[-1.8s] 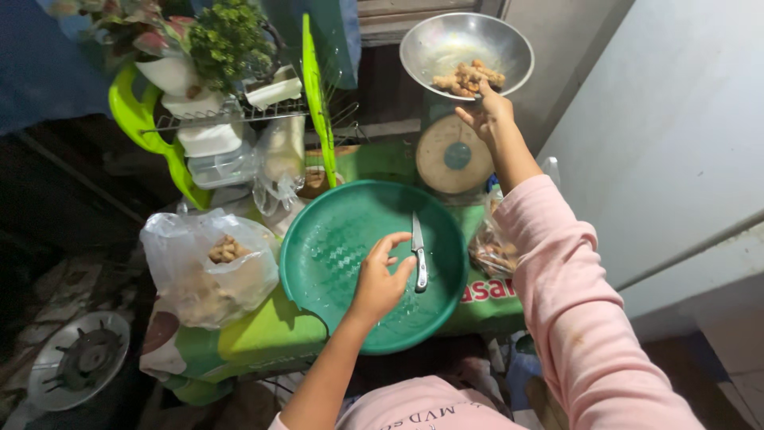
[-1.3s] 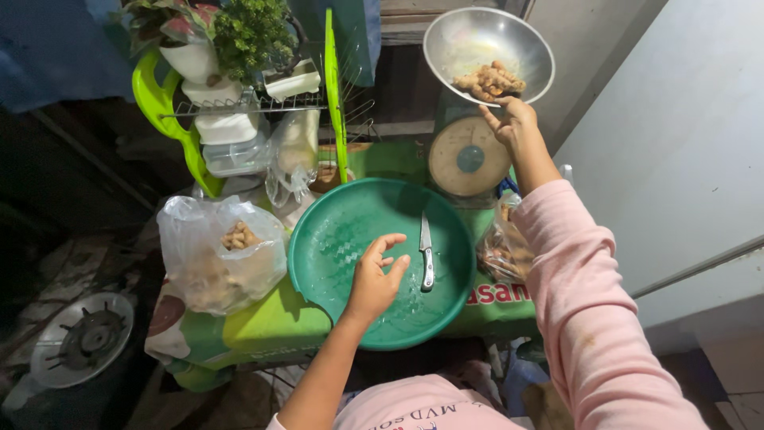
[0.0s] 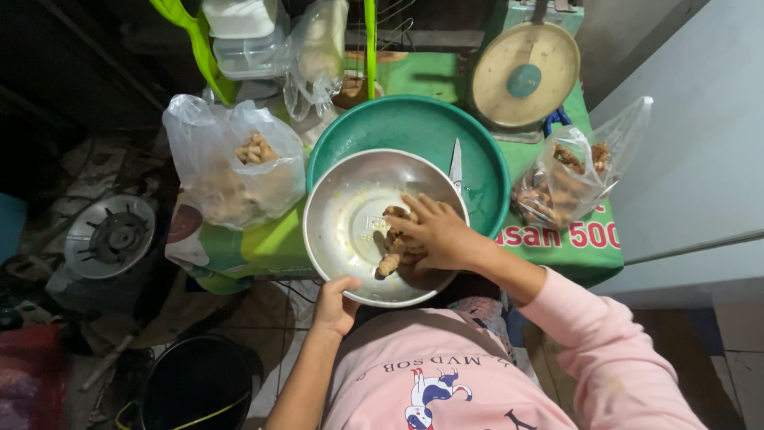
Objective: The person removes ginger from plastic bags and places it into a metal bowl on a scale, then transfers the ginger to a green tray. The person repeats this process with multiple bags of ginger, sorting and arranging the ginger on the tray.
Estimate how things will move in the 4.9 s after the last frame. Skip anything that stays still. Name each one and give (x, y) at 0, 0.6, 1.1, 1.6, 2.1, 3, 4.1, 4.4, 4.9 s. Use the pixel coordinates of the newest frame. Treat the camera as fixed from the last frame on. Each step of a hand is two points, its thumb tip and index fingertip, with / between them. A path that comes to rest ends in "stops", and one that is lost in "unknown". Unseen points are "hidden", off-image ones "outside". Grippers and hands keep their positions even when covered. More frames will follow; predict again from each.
metal scale bowl: (386, 228) (375, 240) (363, 258) (355, 261) (359, 253) (396, 178) outside outside outside
bunch of small brown ginger pieces: (398, 245) (381, 251) (387, 140) (374, 168) (379, 160) hidden hidden hidden hidden
left hand: (356, 280)/(359, 269) (345, 291)/(349, 280) (334, 315)/(337, 296) (327, 322)/(330, 300) (328, 312)/(331, 294) (363, 231)/(367, 219) outside outside outside
right hand: (420, 272)/(388, 219) (393, 266)/(372, 236) (387, 160)/(388, 132) (375, 173)/(372, 162) (372, 170)/(371, 158) (494, 143)/(469, 151) outside outside outside

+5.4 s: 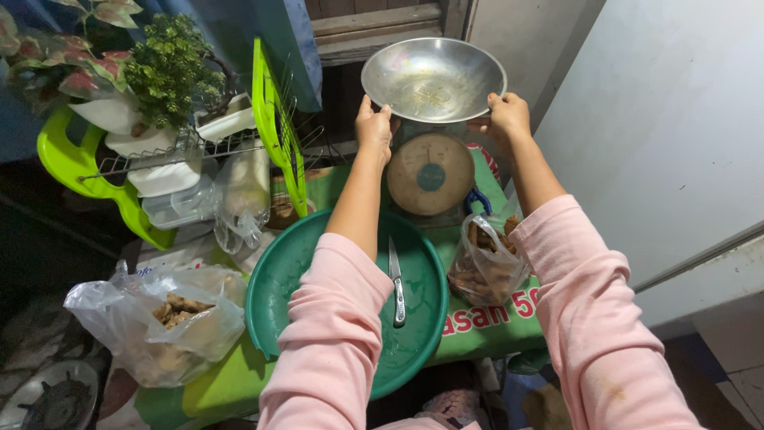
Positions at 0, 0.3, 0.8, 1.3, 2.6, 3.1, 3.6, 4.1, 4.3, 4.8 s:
long knobby ginger root: hidden hidden hidden hidden (202, 330) (183, 333) (191, 324) (191, 307) (195, 306) (187, 321)
translucent white plastic bag of ginger: (161, 322) (161, 322) (161, 322) (161, 322) (212, 319) (208, 322) (199, 321) (161, 343) (161, 343) (181, 320)
left hand: (389, 106)/(377, 88) (389, 107)/(377, 90) (391, 120)/(379, 105) (194, 281)/(191, 263) (199, 354)/(203, 356) (194, 355)/(198, 353) (198, 344)/(146, 330) (170, 314)/(159, 313) (180, 310)/(170, 310) (206, 341)/(156, 330)
right hand: (493, 93)/(485, 97) (493, 91)/(483, 97) (508, 95)/(511, 87) (291, 222)/(279, 212) (254, 329)/(253, 326) (219, 336)/(210, 325) (223, 295)/(233, 291) (230, 274)/(228, 285) (235, 297)/(228, 284) (217, 317)/(197, 300)

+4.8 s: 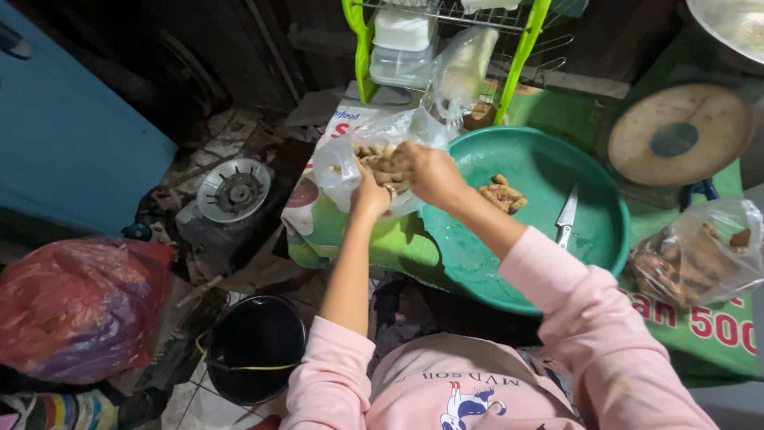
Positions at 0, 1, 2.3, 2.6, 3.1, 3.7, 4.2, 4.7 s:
large pale ginger root: hidden (390, 166) (462, 153) (522, 166) (763, 55) outside outside outside
left hand: (387, 190)/(353, 161) (372, 183)/(355, 160) (450, 160)/(442, 147) (504, 168)/(503, 153) (520, 278)/(510, 256) (505, 282)/(511, 263) stops
right hand: (412, 174)/(405, 152) (402, 165)/(400, 151) (487, 158)/(487, 144) (541, 173)/(542, 152) outside outside outside outside

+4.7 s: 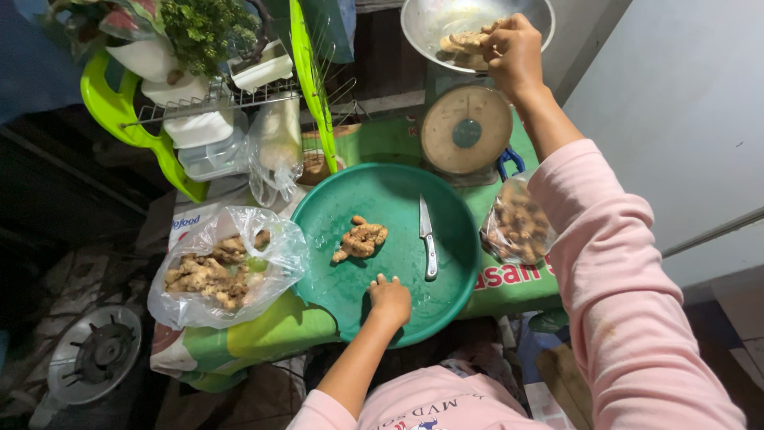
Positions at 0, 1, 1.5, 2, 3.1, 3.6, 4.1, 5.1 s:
large pale ginger root: (468, 47) (469, 35) (469, 36) (477, 46) (477, 53) (469, 49) (455, 29) (407, 138)
left hand: (397, 309)/(397, 294) (395, 312)/(395, 291) (395, 309)/(394, 286) (393, 313)/(392, 293) (424, 254)/(416, 239) (455, 144)/(433, 84) (422, 62)/(408, 64) (418, 153)/(407, 136)
right hand: (488, 50)/(483, 47) (486, 54)/(485, 45) (486, 59)/(478, 52) (499, 43)/(494, 39) (500, 65)/(496, 53) (483, 56)/(491, 47) (494, 53)/(494, 32) (430, 137)/(427, 125)

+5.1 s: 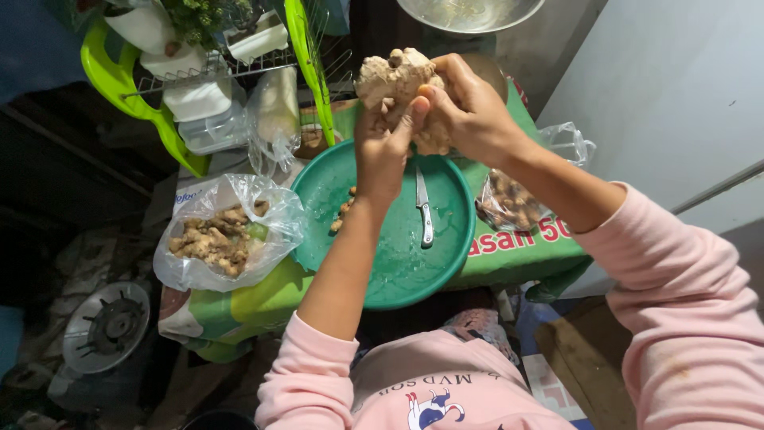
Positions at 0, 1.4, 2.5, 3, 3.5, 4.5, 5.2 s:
large pale ginger root: (403, 91) (401, 136) outside outside outside (429, 29) (429, 29)
broken-off ginger chunk: hidden (385, 190) (382, 162) (386, 160) (390, 157) (329, 193) (232, 248)
left hand: (414, 106)/(403, 89) (385, 154)/(395, 178) (388, 155)/(380, 142) (394, 155)/(386, 141) (398, 152)/(389, 138) (298, 201)/(272, 184) (177, 282)/(170, 276)
right hand: (427, 89)/(424, 78) (421, 124)/(397, 135) outside (478, 0)/outside outside (335, 206)/(325, 193) (223, 250)/(229, 227)

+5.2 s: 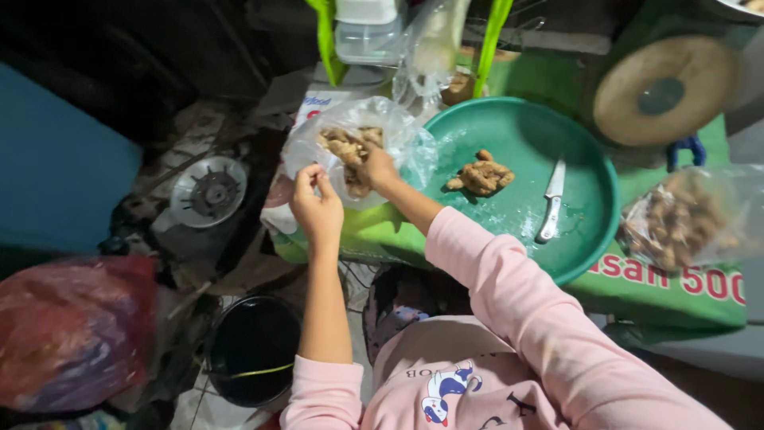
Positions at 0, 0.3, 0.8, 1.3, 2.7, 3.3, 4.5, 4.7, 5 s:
metal scale bowl: (743, 7) (743, 7) (743, 7) (743, 7) outside (558, 125) (446, 102) (441, 95) (461, 101)
bunch of small brown ginger pieces: (482, 177) (482, 177) (482, 177) (533, 163) (589, 169) stops
large pale ginger root: outside outside outside outside outside (629, 151) (630, 152) (541, 184) hidden
left hand: (321, 175)/(318, 166) (349, 168)/(337, 155) (484, 195)/(471, 163) (504, 183)/(513, 165) (657, 24)/(643, 44) (518, 188)/(525, 176) (439, 178)/(441, 170) (435, 175)/(436, 170) (447, 181)/(449, 166)
right hand: (349, 161)/(360, 141) (387, 174)/(379, 156) (522, 189)/(524, 169) (523, 178)/(528, 169) outside (629, 180)/(628, 169) (575, 155)/(571, 155) (512, 179)/(516, 184) (484, 188)/(484, 185)

